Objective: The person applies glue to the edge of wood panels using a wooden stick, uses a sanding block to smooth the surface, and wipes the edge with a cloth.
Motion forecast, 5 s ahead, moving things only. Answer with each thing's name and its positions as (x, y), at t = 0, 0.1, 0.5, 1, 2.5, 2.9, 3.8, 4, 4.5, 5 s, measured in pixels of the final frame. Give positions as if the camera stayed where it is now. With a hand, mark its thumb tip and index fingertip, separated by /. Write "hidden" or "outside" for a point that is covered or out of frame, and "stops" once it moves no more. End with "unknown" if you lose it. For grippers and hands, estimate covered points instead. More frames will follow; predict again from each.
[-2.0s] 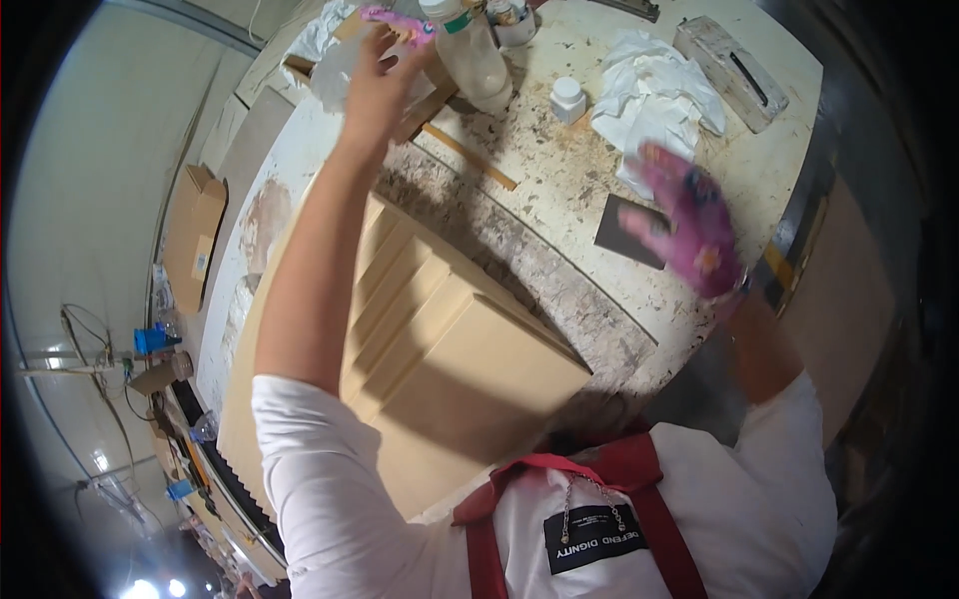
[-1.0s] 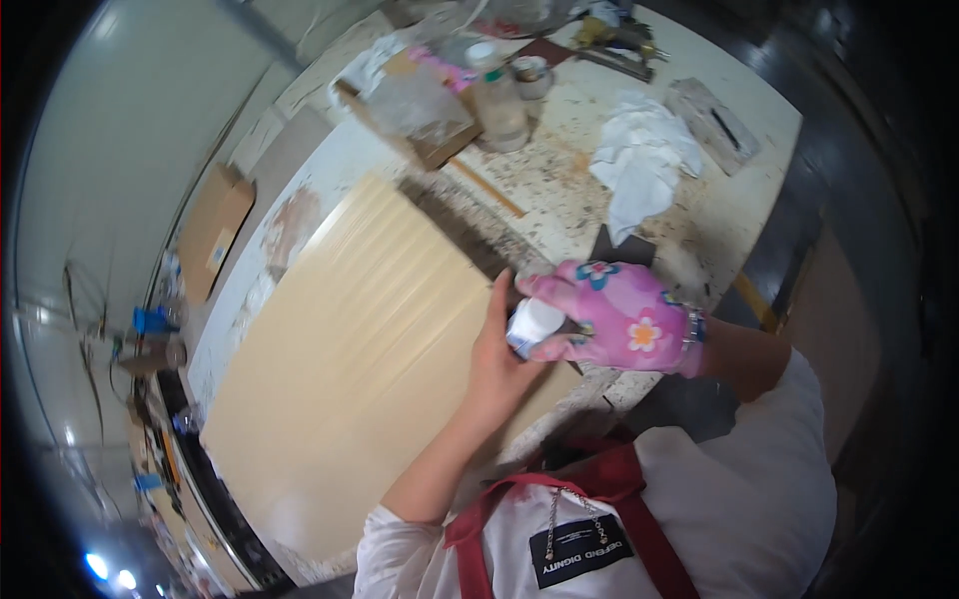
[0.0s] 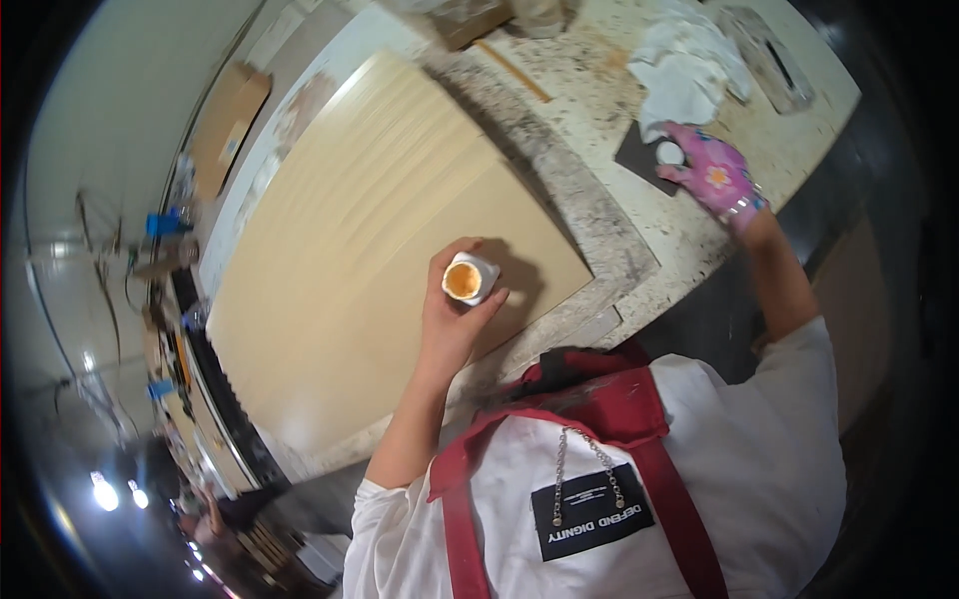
small white square bottle: (470, 279) (462, 281) (401, 334) (299, 453) (294, 444) stops
left hand: (503, 293)/(470, 243) (496, 297)/(462, 246) (426, 347)/(389, 313) (307, 455)/(286, 443) (298, 439)/(285, 439) (292, 436)/(285, 435) (297, 441)/(286, 441) (299, 441)/(286, 441) (296, 440)/(285, 439) (292, 440)/(282, 440)
right hand: (663, 163)/(667, 123) (669, 153)/(674, 110) (561, 151)/(544, 109) (208, 378)/(209, 365) (197, 327)/(198, 324) (203, 328)/(201, 329) (205, 325)/(205, 323) (200, 324)/(201, 322) (198, 319)/(201, 312) (193, 314)/(199, 309)

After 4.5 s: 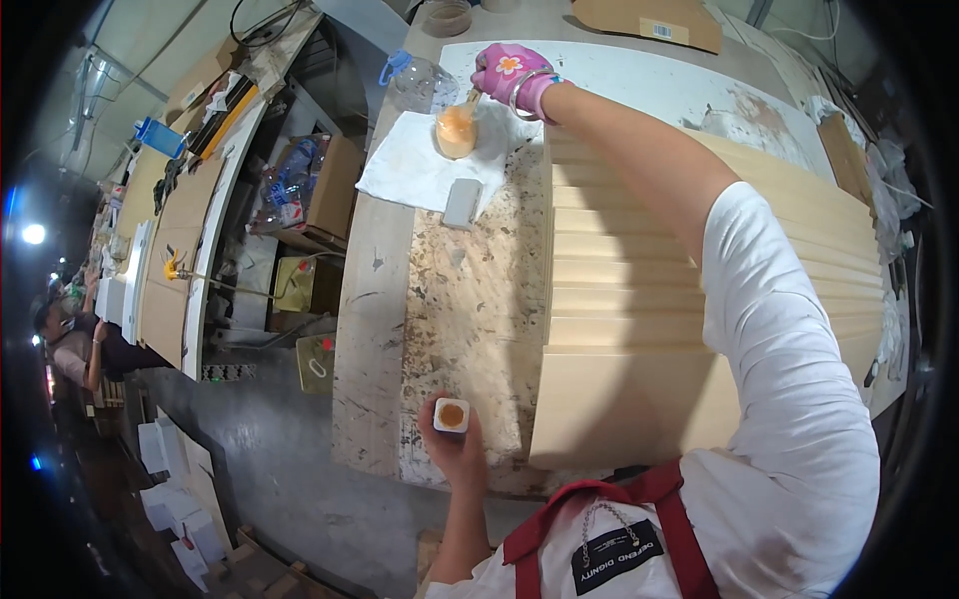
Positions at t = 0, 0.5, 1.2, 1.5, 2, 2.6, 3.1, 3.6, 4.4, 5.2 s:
small white square bottle: (451, 418) (438, 414) (468, 382) (457, 377) (445, 222) (531, 326) (756, 428) (850, 395) (859, 380) (854, 384)
flat glue-coated applicator stick: (472, 100) (471, 92) (482, 101) (482, 106) (479, 91) (629, 351) (847, 404) (885, 411) hidden (889, 390)
left hand: (471, 414)/(434, 398) (462, 411)/(425, 395) (489, 383)/(455, 360) (480, 378)/(445, 357) (466, 227)/(438, 203) (544, 347)/(517, 287) (748, 433)/(778, 398) (843, 409)/(859, 377) (854, 393)/(867, 361) (850, 401)/(860, 367)
right hand: (476, 82)/(481, 81) (481, 67)/(487, 74) (503, 94)/(487, 86) (501, 94)/(491, 87) (499, 72)/(497, 74) (725, 340)/(691, 338) (816, 444)/(823, 433) (889, 418)/(883, 413) (892, 403)/(894, 394) (891, 399)/(892, 387)

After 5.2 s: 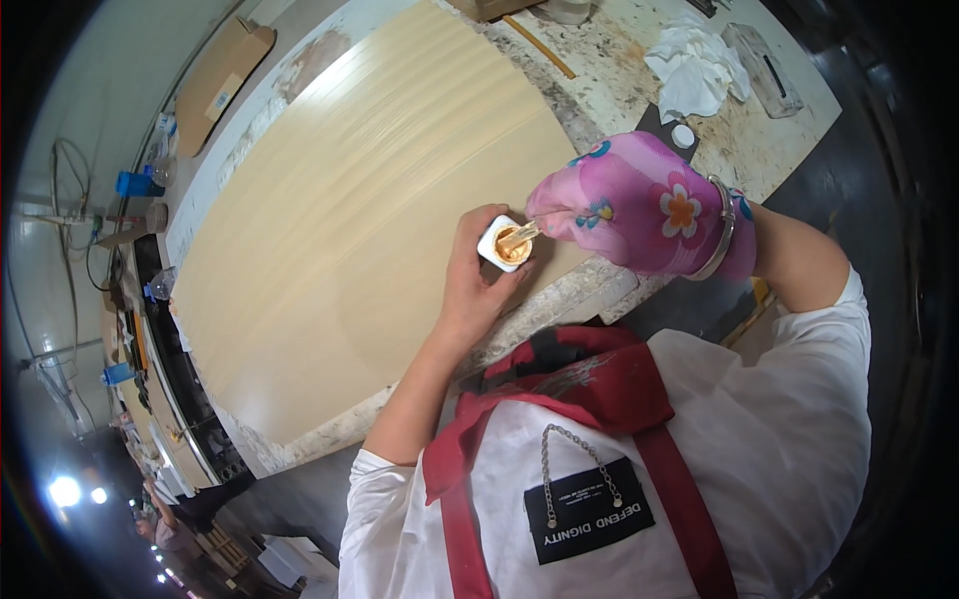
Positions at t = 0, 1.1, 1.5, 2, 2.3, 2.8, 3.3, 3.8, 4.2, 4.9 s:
small white square bottle: (505, 244) (488, 230) (485, 227) (499, 204) (509, 185) (512, 188) (508, 203) stops
flat glue-coated applicator stick: (523, 234) (534, 211) (539, 215) (551, 173) (559, 168) (585, 113) (560, 71) (552, 72) (549, 74) (546, 62)
left hand: (529, 266)/(502, 212) (506, 250)/(484, 194) (504, 245)/(481, 195) (521, 223)/(492, 173) (537, 200)/(506, 152) (543, 203)/(511, 158) (537, 217)/(505, 176) stops
right hand: (566, 237)/(548, 214) (578, 191)/(561, 190) (583, 198)/(564, 199) (610, 173)/(580, 173) (609, 169)/(582, 175) (621, 108)/(598, 104) (590, 53)/(575, 48) (576, 56)/(560, 51) (575, 52)/(558, 45) (572, 45)/(556, 45)

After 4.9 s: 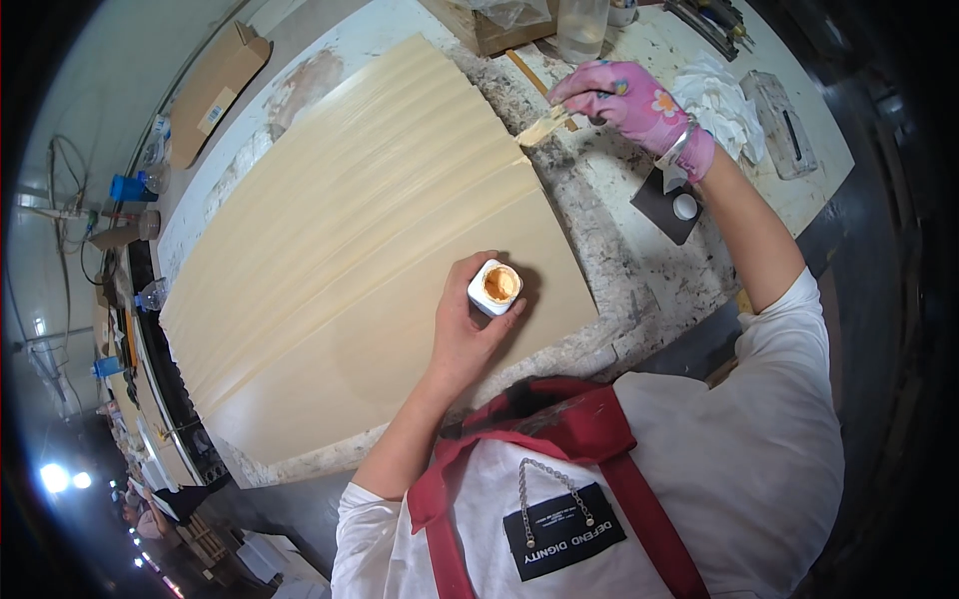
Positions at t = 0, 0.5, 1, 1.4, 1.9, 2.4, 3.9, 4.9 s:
small white square bottle: (494, 288) (497, 289) (444, 284) (383, 285) (320, 280) (313, 281) (315, 276) (293, 272)
flat glue-coated applicator stick: (544, 127) (538, 119) (502, 68) (491, 73) (493, 68) (497, 74) (506, 69) (462, 36)
left hand: (514, 304)/(490, 252) (515, 305)/(492, 256) (479, 299)/(441, 249) (421, 292)/(370, 248) (354, 274)/(302, 248) (345, 274)/(300, 249) (345, 271)/(300, 246) (321, 266)/(277, 245)
right hand: (576, 110)/(558, 107) (567, 96)/(552, 93) (531, 49)/(510, 43) (522, 50)/(499, 49) (528, 48)/(501, 45) (531, 53)/(506, 52) (539, 65)/(530, 56) (496, 33)/(487, 24)

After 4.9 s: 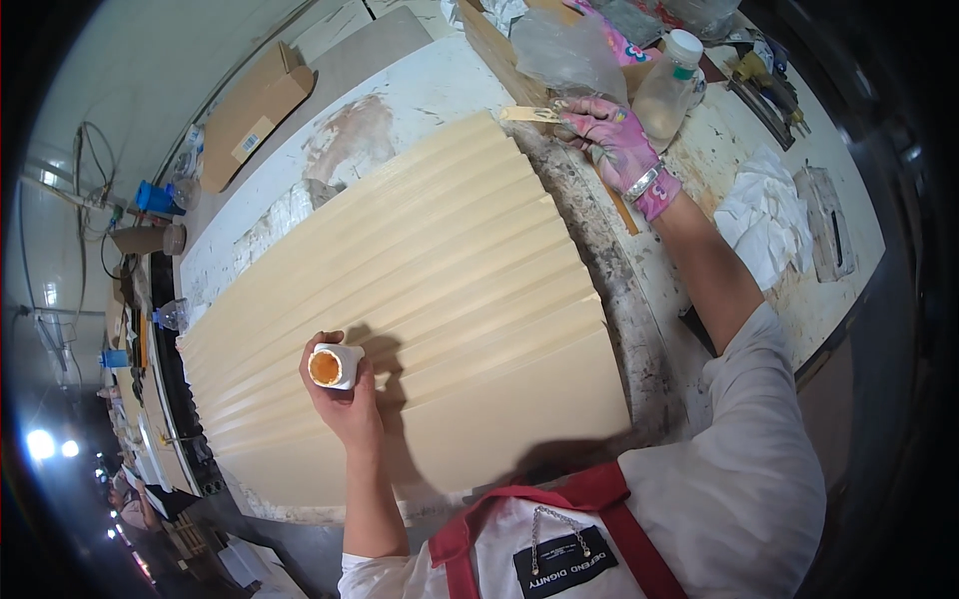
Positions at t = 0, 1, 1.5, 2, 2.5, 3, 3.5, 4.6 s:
flat glue-coated applicator stick: (530, 114) (531, 111) (527, 122) (519, 109) (538, 111) (537, 139) (551, 161) (576, 181)
right hand: (569, 117)/(559, 104) (562, 112)/(560, 102) (554, 123)/(553, 116) (547, 109)/(546, 104) (570, 116)/(571, 111) (566, 136)/(564, 126) (583, 160)/(581, 148) (614, 176)/(610, 164)

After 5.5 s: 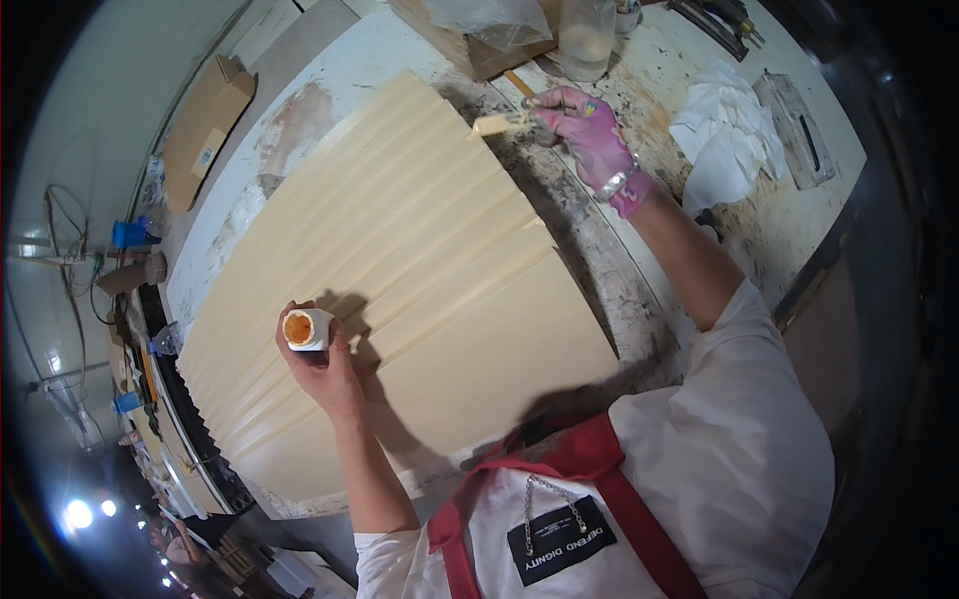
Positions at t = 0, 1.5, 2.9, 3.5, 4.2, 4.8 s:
small white square bottle: (306, 331) (307, 320) (311, 318) (329, 299) (302, 463) (260, 481)
flat glue-coated applicator stick: (503, 123) (582, 230) (558, 200) (613, 122) (332, 320) (185, 398)
left hand: (338, 323)/(292, 303) (338, 318)/(295, 299) (341, 318)/(300, 297) (349, 303)/(304, 287) (317, 470)/(286, 451) (264, 478)/(251, 475)
right hand: (541, 111)/(535, 100) (618, 225)/(613, 209) (592, 192)/(589, 179) (652, 152)/(642, 130) (353, 342)/(343, 309) (179, 392)/(179, 387)

